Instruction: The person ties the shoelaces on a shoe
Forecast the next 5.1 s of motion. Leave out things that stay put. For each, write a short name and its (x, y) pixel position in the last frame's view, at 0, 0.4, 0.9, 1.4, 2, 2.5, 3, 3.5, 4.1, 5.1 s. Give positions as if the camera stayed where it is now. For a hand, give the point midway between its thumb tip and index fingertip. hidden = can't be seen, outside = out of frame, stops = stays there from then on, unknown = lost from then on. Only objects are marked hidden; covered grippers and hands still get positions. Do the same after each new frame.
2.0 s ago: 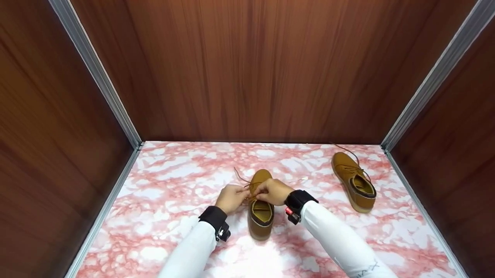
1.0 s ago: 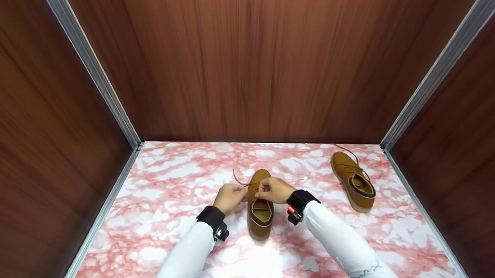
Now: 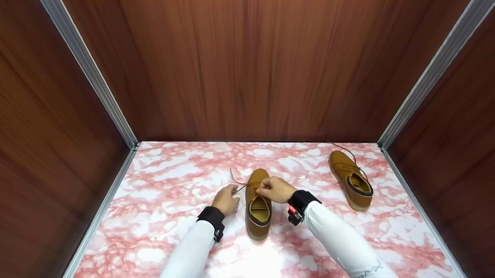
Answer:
left hand: (242, 189) (242, 197) (242, 197) (243, 196) (242, 194) (244, 192) (249, 194) (257, 198) (261, 201) (263, 187)

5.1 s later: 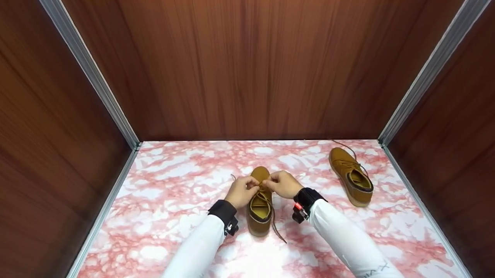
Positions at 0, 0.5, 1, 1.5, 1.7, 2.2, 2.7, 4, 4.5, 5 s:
left hand: (263, 184) (258, 186) (255, 186) (257, 185) (257, 190) (255, 192) (254, 191) (260, 189) stops
right hand: (271, 183) (273, 179) (273, 188) (268, 197) (269, 197) (271, 193) (273, 192) (271, 186) (269, 185) (268, 184)

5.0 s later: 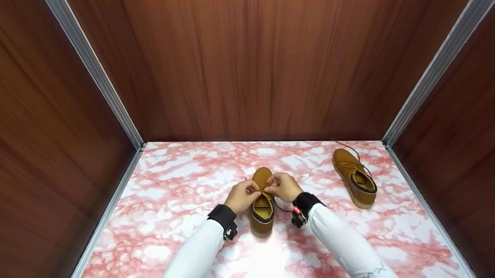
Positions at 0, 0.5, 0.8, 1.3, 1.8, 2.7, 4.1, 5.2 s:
left hand: (263, 190) (263, 190) (264, 190) (263, 191) (255, 183) (263, 186) (265, 187) (260, 184)

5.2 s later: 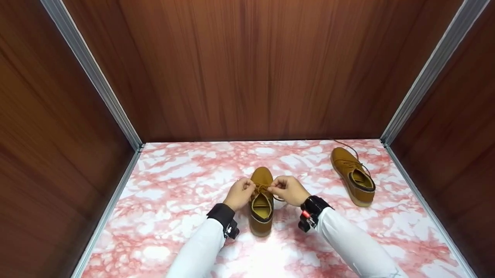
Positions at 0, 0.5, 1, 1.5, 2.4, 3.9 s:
left hand: (259, 184) (252, 182) (245, 186) (251, 182) (251, 190) (248, 187)
right hand: (273, 188) (281, 183) (286, 186) (280, 187) stops

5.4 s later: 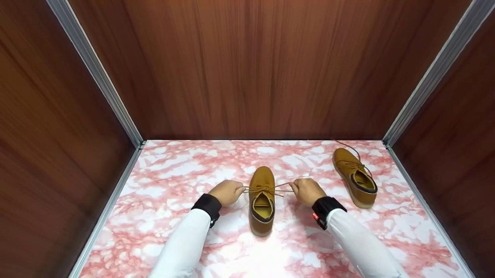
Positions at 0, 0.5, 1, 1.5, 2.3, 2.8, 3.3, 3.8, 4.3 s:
tan lace-up shoe: (262, 201) (262, 201) (262, 201) (262, 201) (262, 201) (262, 201) (262, 201) (261, 200) (255, 182)
left hand: (245, 190) (242, 194) (243, 197) (249, 199) (242, 195) (252, 203) (259, 201) (260, 202) (255, 187)
right hand: (297, 186) (298, 186) (297, 188) (297, 190) (298, 191) (293, 194) (278, 202) (273, 206) (264, 191)

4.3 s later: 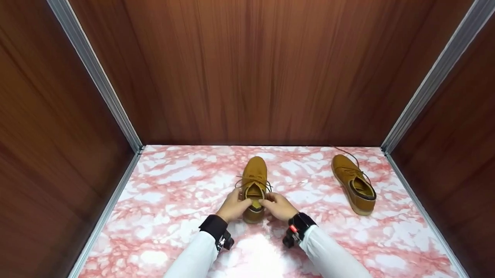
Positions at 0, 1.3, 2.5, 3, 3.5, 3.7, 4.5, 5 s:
tan lace-up shoe: (254, 188) (231, 163) (231, 160) (231, 164) stops
left hand: (254, 193) (228, 166) (240, 167) (259, 174) (273, 181) (281, 184) (292, 193) (289, 195)
right hand: (263, 197) (242, 170) (262, 168) (304, 162) (340, 162) (352, 165) (375, 178) (369, 188)

